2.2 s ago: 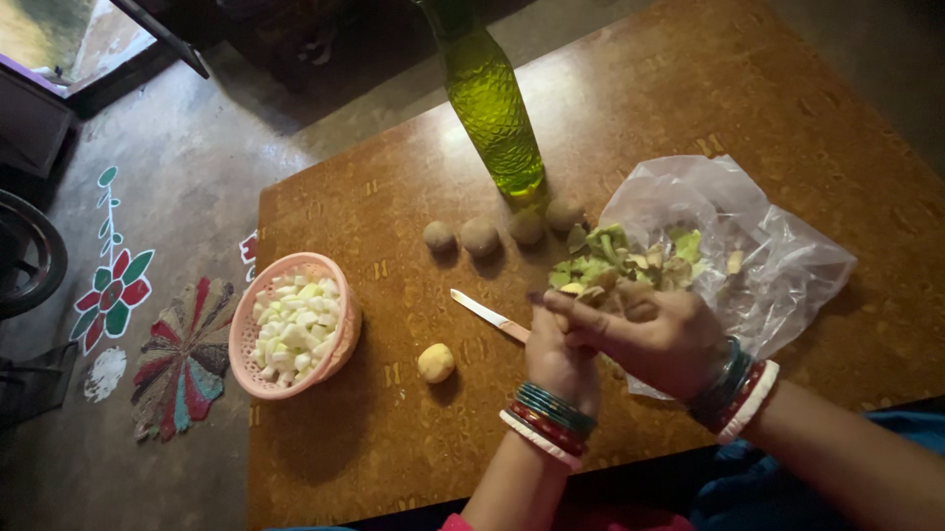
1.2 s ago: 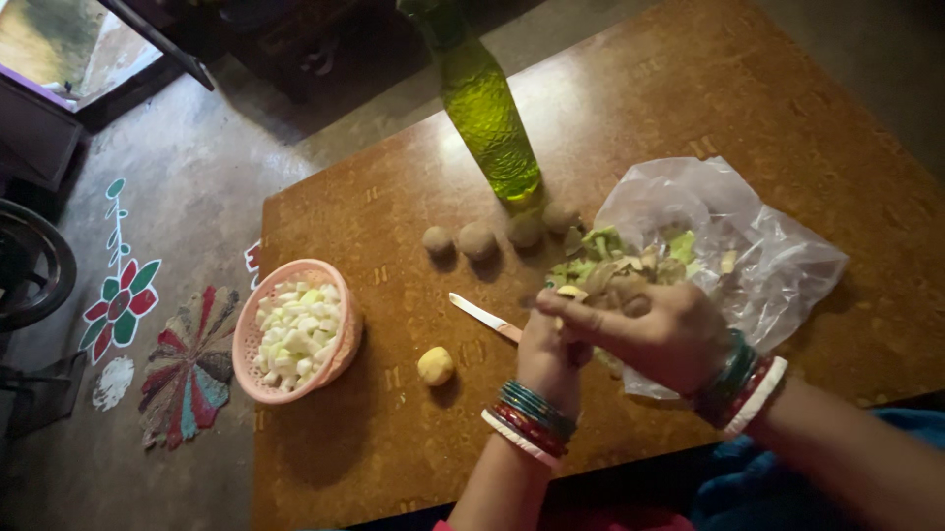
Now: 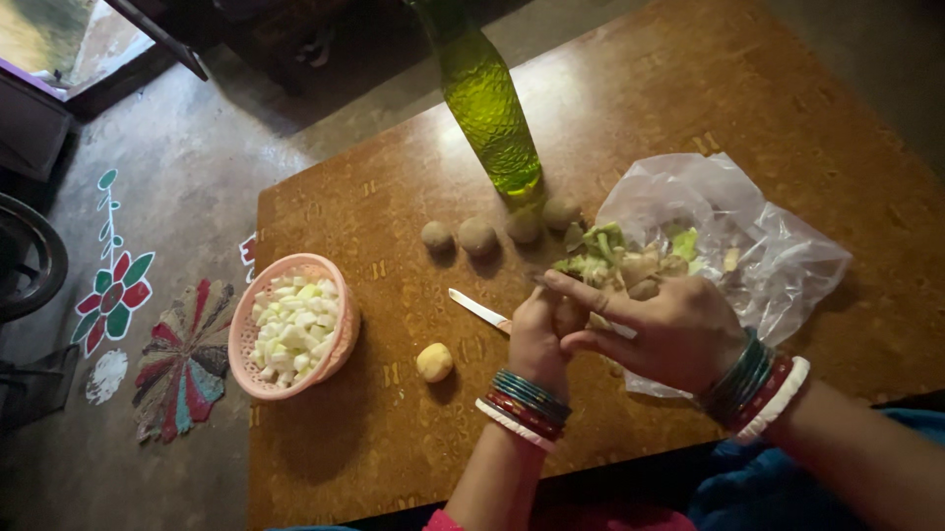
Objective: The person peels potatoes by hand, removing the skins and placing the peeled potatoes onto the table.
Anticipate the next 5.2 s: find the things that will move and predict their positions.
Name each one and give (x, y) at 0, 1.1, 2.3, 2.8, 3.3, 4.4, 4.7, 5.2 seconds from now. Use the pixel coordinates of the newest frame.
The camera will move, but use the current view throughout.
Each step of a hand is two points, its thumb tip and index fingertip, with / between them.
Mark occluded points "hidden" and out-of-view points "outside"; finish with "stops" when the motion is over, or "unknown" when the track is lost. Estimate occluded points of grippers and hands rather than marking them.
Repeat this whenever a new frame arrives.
small potato: (570, 313) (576, 292) (576, 297) (581, 292) (574, 301) (564, 309) (562, 312) (570, 310)
blue-handled peeler: (591, 305) (604, 282) (607, 284) (598, 326) (603, 283) hidden hidden hidden
left hand: (548, 266)/(573, 286) (542, 272)/(587, 259) (589, 302)/(569, 271) (550, 281)/(598, 272) (548, 290)/(575, 269) (539, 292)/(596, 288) (529, 283)/(579, 292) (568, 304)/(578, 295)
right hand: (568, 348)/(551, 277) (581, 324)/(577, 249) (575, 335)/(578, 250) (603, 329)/(574, 311) (583, 342)/(574, 258) (574, 340)/(554, 297) (567, 333)/(560, 276) (568, 348)/(562, 264)

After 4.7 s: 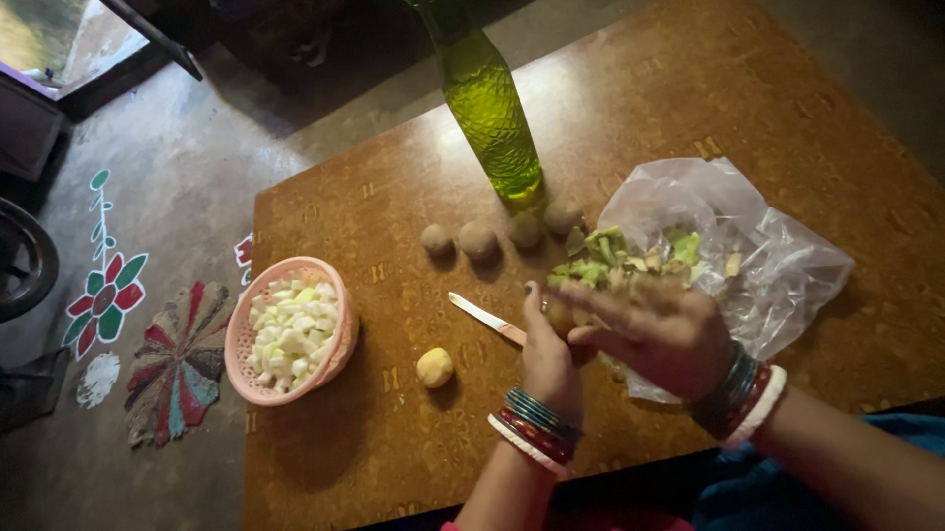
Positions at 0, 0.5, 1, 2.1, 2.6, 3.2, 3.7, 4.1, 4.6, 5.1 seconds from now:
blue-handled peeler: hidden hidden hidden (593, 338) (605, 298) (591, 343) (608, 307) (615, 312) (607, 313) (604, 310)
left hand: (532, 286)/(582, 294) (573, 307)/(582, 298) (573, 306)/(582, 283) (547, 297)/(576, 300) (551, 292)/(572, 301) (561, 298)/(576, 297) (523, 280)/(569, 280) (556, 303)/(579, 286) (561, 306)/(579, 292) (590, 305)/(575, 287)
right hand: (572, 337)/(566, 280) (574, 352)/(567, 267) (577, 342)/(573, 277) (580, 349)/(549, 319) (576, 360)/(562, 262) (573, 352)/(546, 321) (580, 345)/(569, 268) (578, 361)/(570, 266) (579, 362)/(581, 278) (582, 357)/(565, 269)

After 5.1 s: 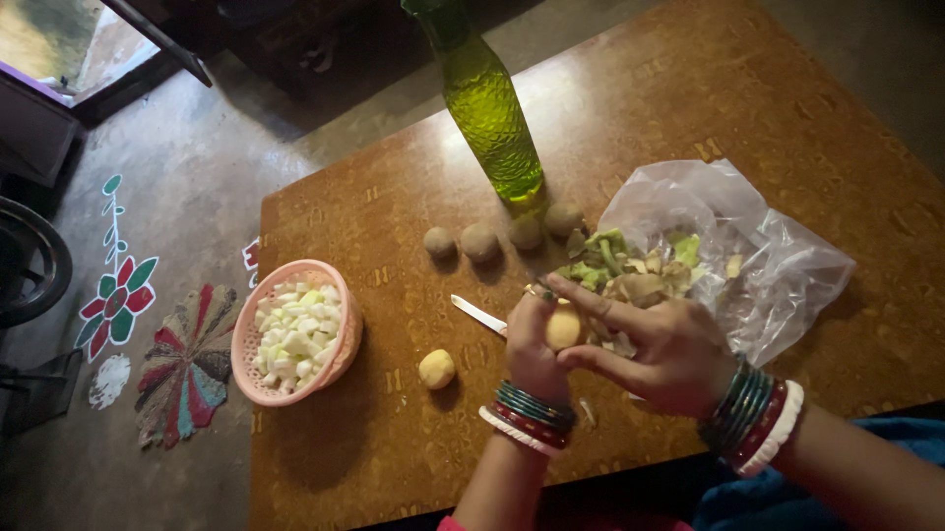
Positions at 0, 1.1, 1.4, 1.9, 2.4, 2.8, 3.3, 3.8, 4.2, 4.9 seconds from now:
small potato: (563, 326) (573, 313) (568, 324) (568, 311) (560, 316) (560, 326) (562, 297) (547, 320) (571, 323) (568, 316)
blue-handled peeler: (594, 316) (596, 298) (585, 318) (604, 310) (597, 310) (577, 324) (592, 317) (607, 310) (605, 320) (583, 357)
left hand: (581, 310)/(567, 293) (564, 295)/(585, 279) (553, 293)/(582, 279) (534, 283)/(597, 278) (539, 304)/(566, 284) (529, 299)/(573, 294) (534, 298)/(582, 284) (516, 294)/(545, 289) (544, 297)/(574, 288) (527, 303)/(570, 293)
right hand: (572, 363)/(554, 275) (572, 352)/(565, 263) (576, 356)/(554, 288) (575, 346)/(575, 271) (569, 359)/(562, 271) (568, 355)/(550, 302) (570, 348)/(571, 281) (576, 352)/(573, 267) (572, 365)/(564, 282) (584, 359)/(564, 330)

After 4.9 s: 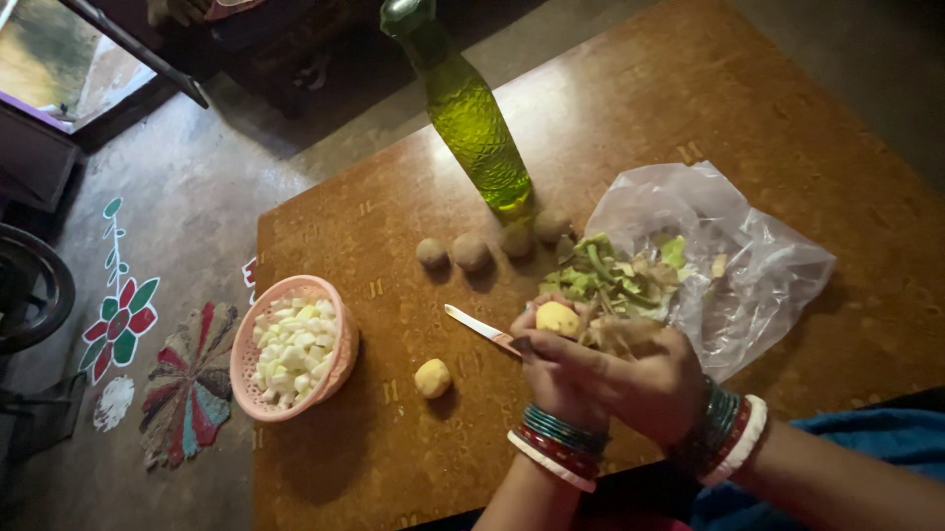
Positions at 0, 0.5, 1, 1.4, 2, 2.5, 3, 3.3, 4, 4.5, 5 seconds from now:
small potato: (557, 320) (554, 318) (559, 336) (548, 314) (561, 309) (570, 315) (562, 317) (522, 336) (422, 405) (428, 402) (433, 399)
blue-handled peeler: (569, 360) (591, 316) (566, 329) (590, 313) (590, 316) (597, 306) (637, 313) (653, 316) (624, 313) (623, 316) (627, 323)
left hand: (517, 308)/(558, 297) (523, 299)/(561, 295) (543, 300)/(572, 313) (524, 296)/(576, 296) (531, 299)/(590, 289) (547, 317)/(579, 295) (529, 301)/(572, 297) (501, 317)/(543, 332) (410, 377)/(436, 382) (458, 390)/(461, 369) (500, 392)/(493, 356)
right hand: (571, 363)/(549, 334) (560, 356)/(552, 273) (560, 366)/(524, 306) (564, 347)/(556, 277) (563, 340)/(554, 274) (561, 350)/(559, 266) (566, 331)/(554, 288) (625, 248)/(601, 266) (586, 298)/(586, 273) (581, 319)/(583, 280) (589, 310)/(589, 278)

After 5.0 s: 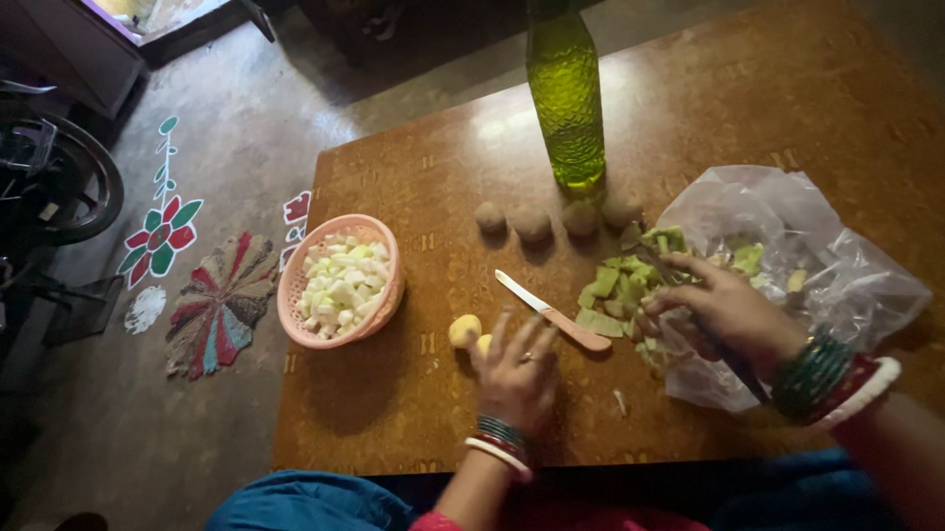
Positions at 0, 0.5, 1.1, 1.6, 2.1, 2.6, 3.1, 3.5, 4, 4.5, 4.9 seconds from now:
small potato: (580, 218) (580, 218) (598, 260) (617, 303) (616, 307) (618, 313) (619, 312) (615, 296) (630, 305) (624, 296) (630, 294)
blue-handled peeler: (698, 314) (722, 316) (757, 279) (677, 283) (663, 298) (660, 305) (663, 301) (666, 298) (669, 295) (634, 330) (671, 297)
left hand: (551, 360)/(552, 324) (583, 273)/(567, 263) (586, 217)/(582, 216) (591, 283)/(635, 299) (584, 288)/(626, 300) (592, 278)/(640, 282) (599, 279)/(638, 288) (590, 274)/(621, 305) (602, 273)/(634, 290) (600, 271)/(633, 289) (602, 266)/(642, 280)
right hand: (663, 295)/(663, 264) (740, 226)/(685, 246) (753, 250)/(777, 213) (656, 310)/(645, 255) (623, 330)/(620, 253) (615, 348)/(615, 253) (624, 343)/(616, 275) (653, 303)/(654, 236) (634, 347)/(618, 249) (647, 327)/(603, 311) (638, 332)/(638, 251)

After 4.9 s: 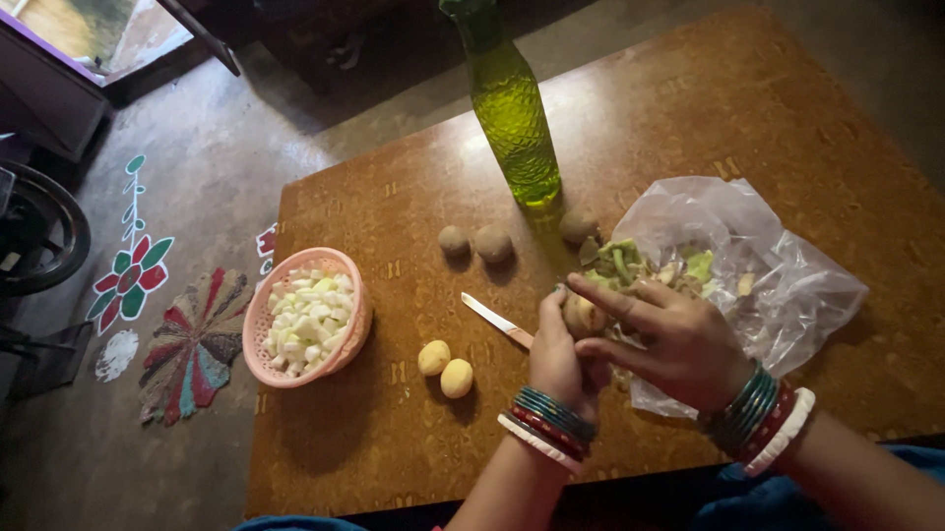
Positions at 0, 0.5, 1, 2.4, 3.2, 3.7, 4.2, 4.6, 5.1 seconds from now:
blue-handled peeler: (613, 320) hidden hidden (591, 342) (628, 317) (598, 342) (633, 309) (601, 343) (627, 316)
right hand: (586, 356)/(577, 277) (587, 348)/(578, 288) (605, 354)/(573, 328) (607, 356)/(561, 328) (593, 348)/(589, 272) (598, 353)/(559, 321) (594, 350)/(597, 263) (603, 355)/(566, 336) (590, 352)/(592, 269)

